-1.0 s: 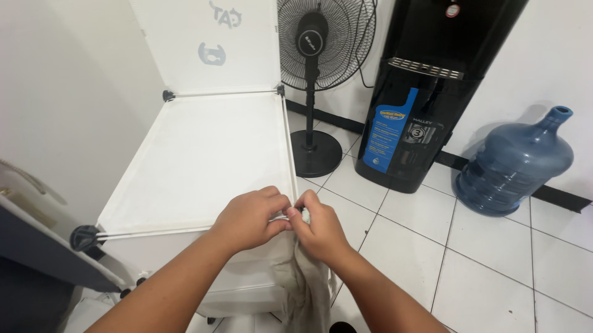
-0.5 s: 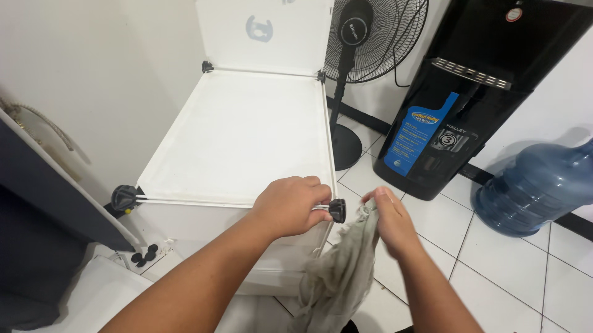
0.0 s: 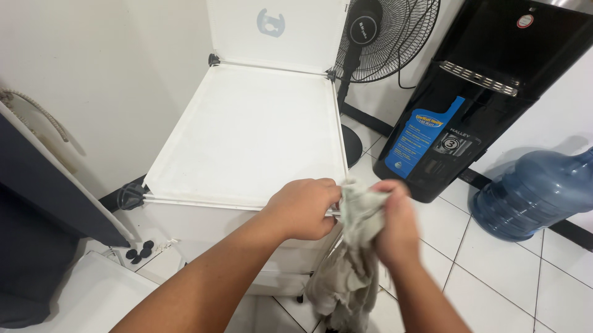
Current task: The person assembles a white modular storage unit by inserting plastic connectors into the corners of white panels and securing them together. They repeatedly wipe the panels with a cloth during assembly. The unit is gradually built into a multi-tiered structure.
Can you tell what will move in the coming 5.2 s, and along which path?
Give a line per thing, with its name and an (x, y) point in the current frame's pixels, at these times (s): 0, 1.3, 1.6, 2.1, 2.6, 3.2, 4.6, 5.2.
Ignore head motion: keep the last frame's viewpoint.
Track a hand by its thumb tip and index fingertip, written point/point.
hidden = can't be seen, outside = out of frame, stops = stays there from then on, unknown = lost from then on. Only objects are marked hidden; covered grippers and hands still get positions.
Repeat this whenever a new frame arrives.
grey-green cloth: (350, 259) (329, 249) (333, 244) (336, 257) (329, 250) (353, 236) (363, 219) (365, 214)
left hand: (333, 222)/(336, 207) (202, 162)/(189, 137) (203, 162)/(189, 136) (205, 162)/(191, 135) (208, 165)/(196, 136) (228, 183)/(191, 151) (270, 226)/(245, 167) (265, 227)/(236, 170)
right hand: (393, 193)/(375, 187) (380, 179)/(374, 177) (401, 178)/(384, 167) (351, 169)/(363, 175) (359, 151)/(368, 161) (375, 140)/(386, 163) (382, 124)/(384, 139) (385, 121)/(383, 132)

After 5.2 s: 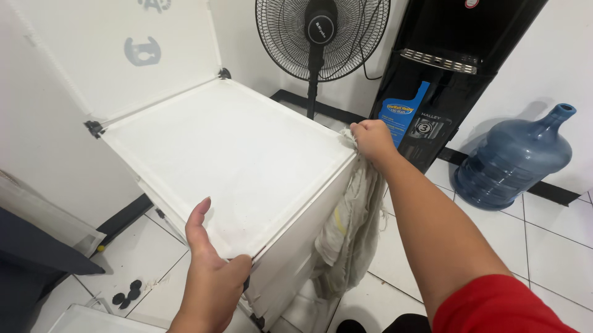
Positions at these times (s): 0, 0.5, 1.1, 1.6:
left hand: (244, 260)/(205, 204) (246, 261)/(206, 206) (241, 262)/(197, 213) (245, 263)/(204, 215)
right hand: (351, 126)/(352, 137) (346, 129)/(344, 136) (404, 139)/(384, 136) (347, 129)/(349, 137)

